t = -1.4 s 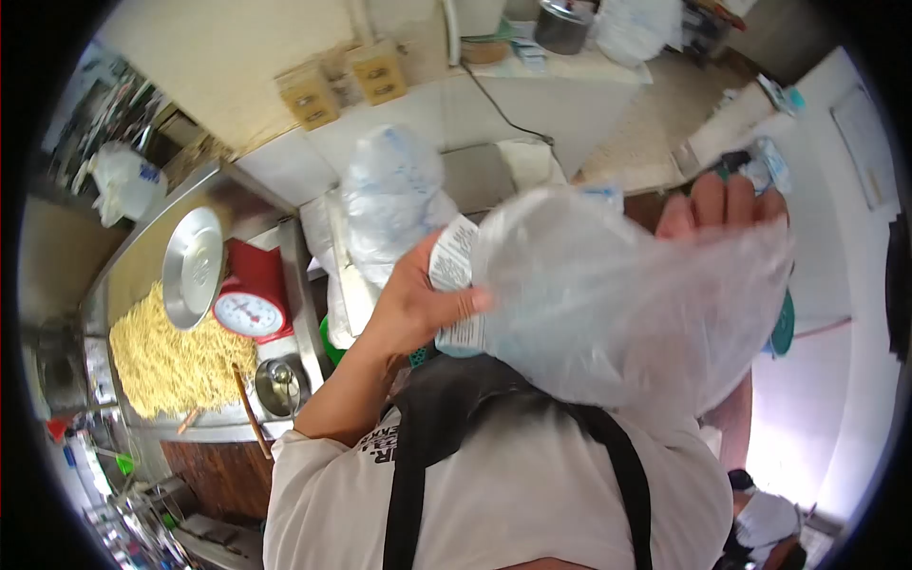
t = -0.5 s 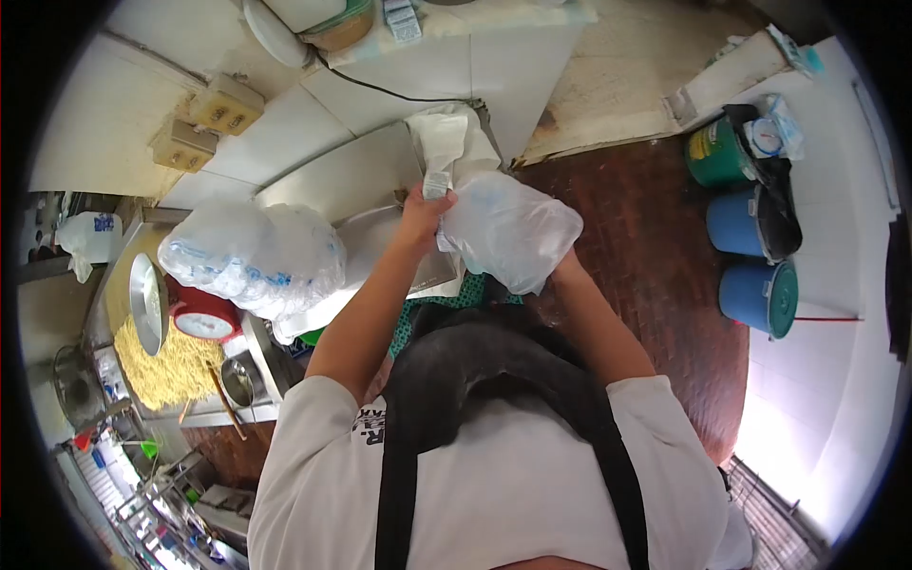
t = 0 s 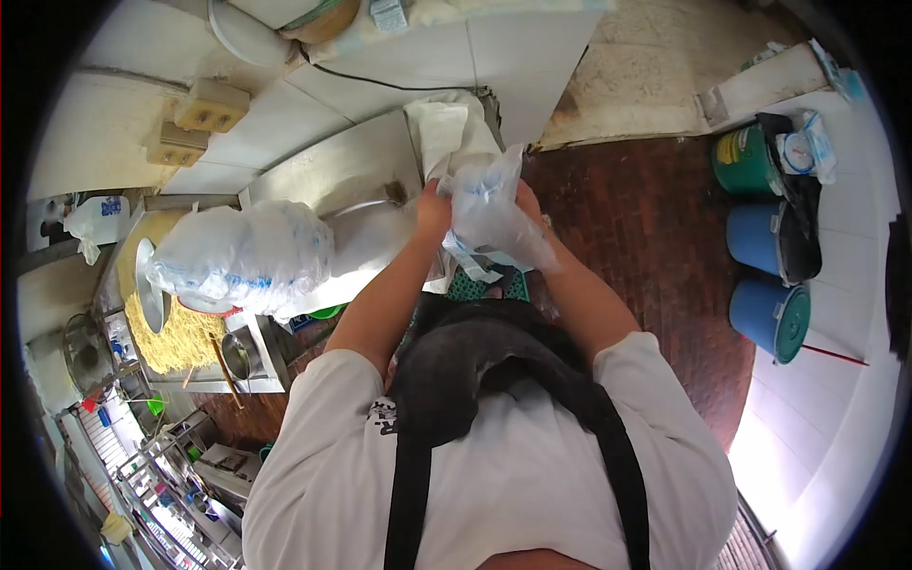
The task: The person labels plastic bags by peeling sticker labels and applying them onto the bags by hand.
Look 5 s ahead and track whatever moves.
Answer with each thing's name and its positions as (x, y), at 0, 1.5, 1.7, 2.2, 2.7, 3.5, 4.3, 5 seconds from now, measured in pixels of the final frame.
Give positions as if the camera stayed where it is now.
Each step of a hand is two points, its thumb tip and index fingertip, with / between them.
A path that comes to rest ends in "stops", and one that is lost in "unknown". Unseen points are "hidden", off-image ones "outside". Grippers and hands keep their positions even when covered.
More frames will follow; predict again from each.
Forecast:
strip of sticker labels with blue backing: (467, 259) (250, 342) (245, 347) (238, 355) (275, 322) (227, 340) (200, 365) (222, 315)
clear plastic bag: (492, 211) (405, 254) stops
small printed sticker label: hidden hidden hidden hidden (209, 306) (245, 246) (226, 267) (220, 255)
left hand: (453, 194)/(441, 181) (259, 343)/(264, 322) (256, 349)/(260, 328) (218, 341)/(249, 332) (263, 312)/(278, 313) (190, 301)/(163, 289) (163, 340)/(146, 316) (188, 274)/(175, 257)
right hand: (494, 197)/(495, 189) (247, 335)/(245, 324) (243, 345)/(241, 336) (239, 322)/(236, 321) (235, 305)/(232, 292) (251, 264)/(265, 181) (245, 259)/(253, 243) (219, 240)/(251, 176)

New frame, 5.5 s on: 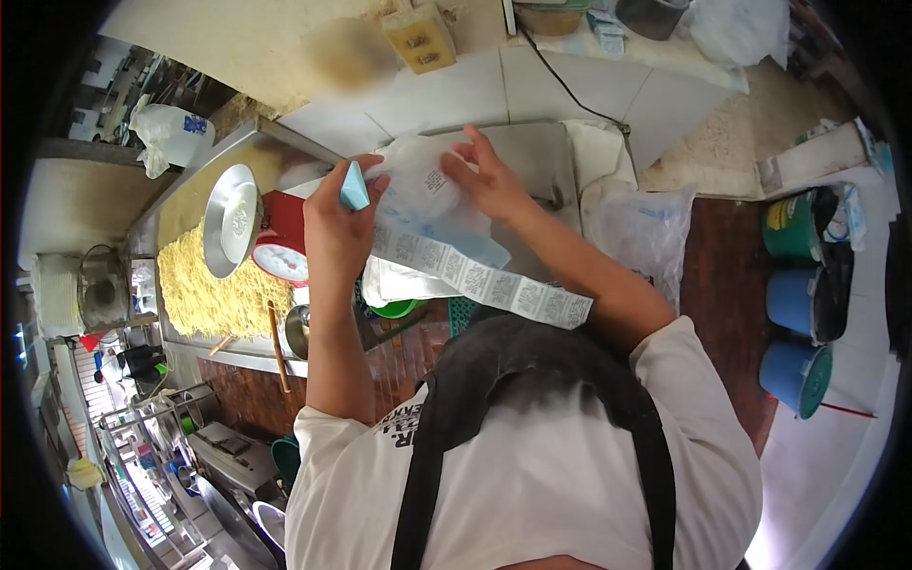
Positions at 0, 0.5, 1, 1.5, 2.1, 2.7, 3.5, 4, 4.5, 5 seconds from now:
strip of sticker labels with blue backing: (442, 262) (430, 254) (404, 253) (444, 296) (446, 303) (436, 311) (448, 281) (407, 307) (516, 356) (602, 234)
clear plastic bag: (420, 182) (420, 182) (400, 182) (399, 175) (415, 178) (406, 157) (450, 124) (612, 318) (641, 443) (669, 211)
small printed sticker label: (436, 181) (432, 178) (432, 178) (450, 157) (469, 134) hidden hidden hidden hidden hidden
left hand: (387, 177)/(375, 163) (377, 184)/(368, 165) (351, 202)/(324, 179) (394, 234)/(386, 237) (386, 242)/(386, 244) (355, 238)/(374, 221) (398, 239)/(386, 224) (347, 263)/(336, 248) (556, 369)/(567, 360) (627, 195)/(620, 200)
right hand: (440, 165)/(470, 130) (424, 191)/(466, 119) (414, 122)/(412, 114) (422, 115)/(427, 118) (483, 91)/(479, 100) (484, 64)/(481, 72) (577, 4)/(559, 4) (776, 133)/(721, 160) (763, 289)/(699, 229) (706, 229)/(698, 213)

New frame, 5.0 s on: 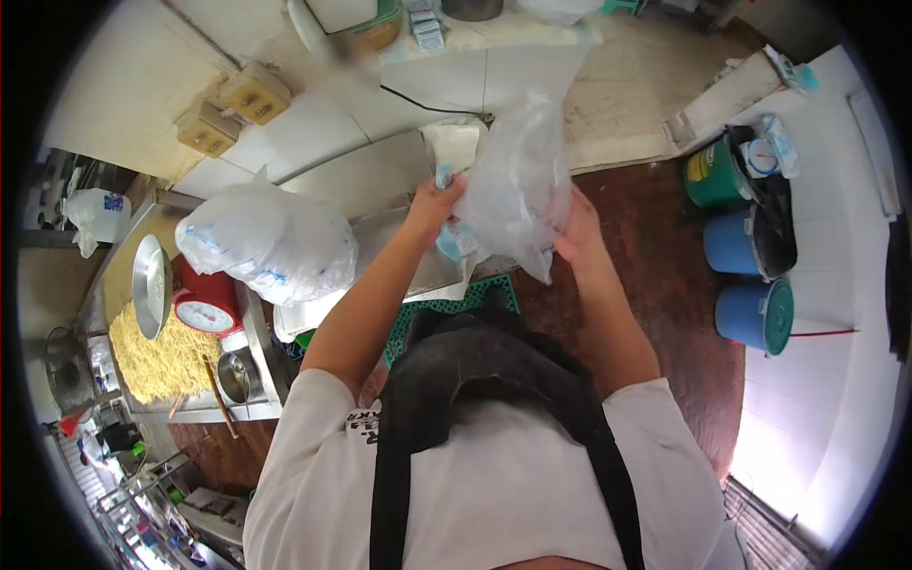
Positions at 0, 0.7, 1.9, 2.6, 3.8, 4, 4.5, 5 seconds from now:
strip of sticker labels with blue backing: (450, 228) (448, 252) (444, 272) (274, 342) (250, 344) (255, 344) (270, 346) (290, 335)
clear plastic bag: (516, 185) (481, 208) (500, 213) stops
small printed sticker label: hidden hidden hidden hidden (259, 305) (261, 307) (261, 310) (284, 266)
left hand: (466, 182)/(465, 189) (452, 221)/(445, 216) (380, 222)/(401, 197) (256, 321)/(253, 312) (244, 325)/(233, 305) (249, 327)/(245, 316) (271, 321)/(267, 320) (276, 317)/(282, 330)
right hand: (560, 191)/(550, 178) (504, 213)/(506, 203) (522, 177)/(511, 162) (268, 323)/(275, 313) (253, 326)/(238, 298) (256, 325)/(243, 307) (257, 313)/(252, 309) (275, 304)/(280, 298)

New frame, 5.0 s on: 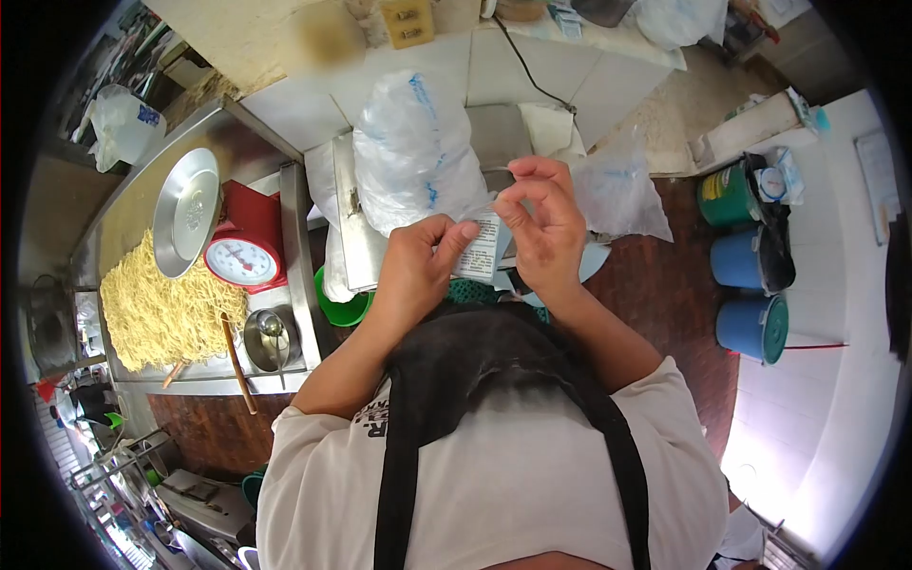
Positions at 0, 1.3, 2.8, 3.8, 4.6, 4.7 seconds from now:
strip of sticker labels with blue backing: (479, 252) (482, 191) (459, 204) (449, 249) (438, 266) (439, 265)
small printed sticker label: (499, 171) (481, 107) (423, 116) (451, 104) hidden hidden
left hand: (473, 226)/(458, 249) (442, 102)/(408, 57) (404, 106)/(386, 105) (390, 197)/(355, 173) (385, 186)/(390, 194) (384, 185)/(388, 192)
right hand: (495, 205)/(505, 200) (510, 86)/(492, 86) (436, 99)/(449, 80) (449, 87)/(454, 86) (465, 78)/(465, 87) (475, 67)/(473, 76)

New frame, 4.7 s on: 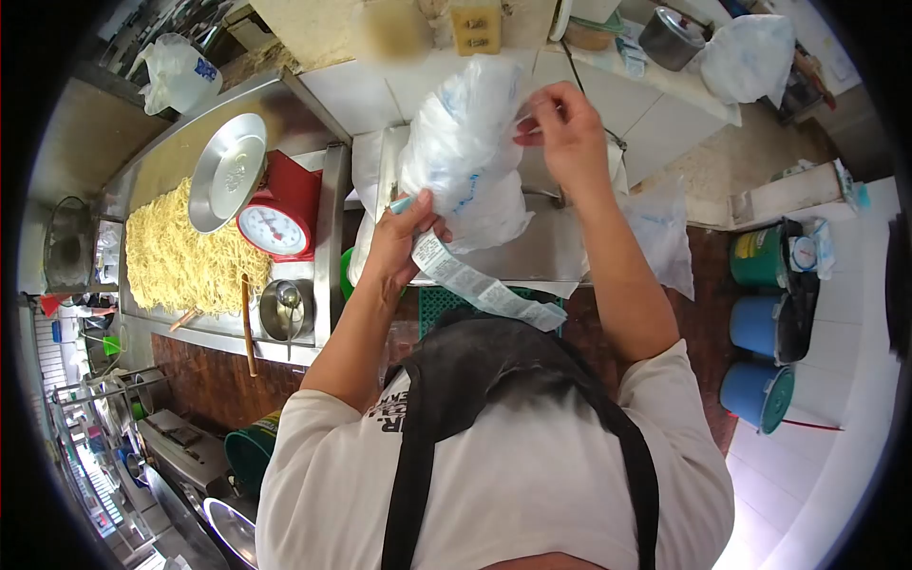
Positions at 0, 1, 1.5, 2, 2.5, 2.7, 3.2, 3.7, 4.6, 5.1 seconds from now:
strip of sticker labels with blue backing: (463, 279) (456, 268) (479, 259) (470, 276) (473, 248) (469, 250) (482, 281) (571, 278) (574, 278) (588, 267)
clear plastic bag: (463, 131) (477, 116) (484, 103) (502, 101) (505, 95) (551, 72) (634, 230) (652, 357) (616, 244) (641, 242)
stack of clear plastic bags: (467, 185) (471, 180) (476, 177) (469, 179) (469, 170) (467, 166) (461, 154) stops
small printed sticker label: hidden hidden (546, 100) (588, 66) hidden hidden hidden hidden hidden hidden
left hand: (425, 192)/(428, 198) (430, 176)/(427, 184) (418, 168)/(429, 156) (426, 189)/(427, 176) (421, 179)/(411, 175) (413, 189)/(397, 180) (483, 232)/(479, 190) (613, 269)/(610, 263) (585, 225)/(580, 227) (620, 259)/(612, 232)
right hand: (534, 94)/(531, 102) (533, 106)/(531, 114) (561, 81)/(555, 87) (611, 56)/(604, 58) (611, 61)/(598, 61) (691, 64)/(677, 56) (797, 243)/(773, 244) (696, 253)/(675, 231) (631, 228)/(632, 222) (648, 254)/(656, 220)

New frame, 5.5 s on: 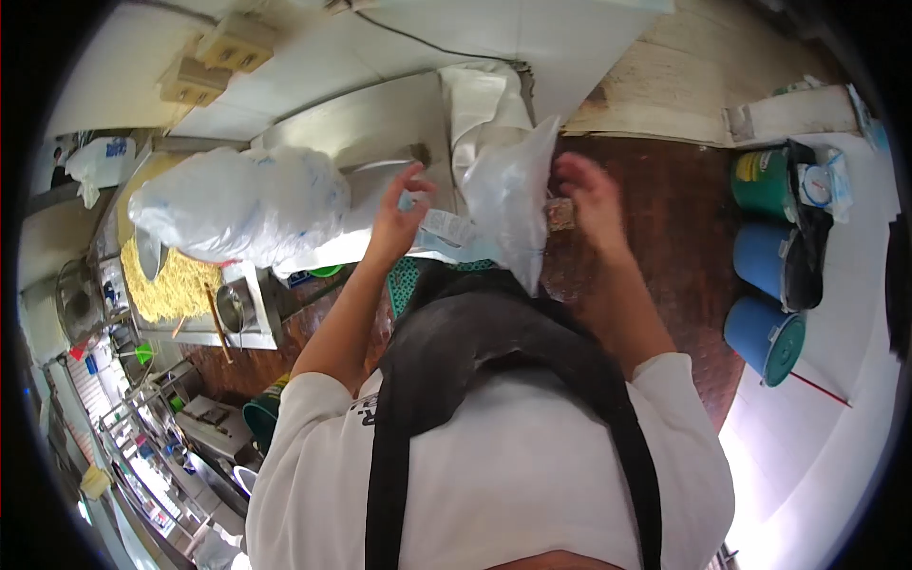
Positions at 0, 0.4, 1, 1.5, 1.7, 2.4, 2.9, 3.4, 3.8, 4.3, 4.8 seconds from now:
strip of sticker labels with blue backing: (445, 231) (300, 291) (244, 337) (242, 339) (253, 329) (259, 297) (277, 294) (175, 313) (189, 271) (214, 267) (216, 268)
small printed sticker label: hidden hidden (236, 311) (233, 328) (241, 320) (261, 298) (209, 214) (237, 231) (213, 196) (211, 205) (211, 205)
left hand: (424, 207)/(419, 166) (290, 276)/(251, 216) (214, 301)/(239, 308) (207, 296)/(229, 310) (226, 284)/(240, 304) (236, 273)/(256, 278) (225, 277)/(247, 273) (154, 302)/(152, 303) (156, 209)/(135, 183) (175, 215)/(170, 207) (171, 213)/(167, 208)
right hand: (570, 186)/(566, 158) (327, 290)/(324, 262) (239, 325)/(220, 309) (238, 321)/(224, 311) (247, 318)/(237, 314) (266, 302)/(254, 298) (237, 305)/(237, 226) (262, 254)/(250, 214) (214, 178)/(220, 164) (208, 194)/(235, 127) (247, 150)/(283, 102)

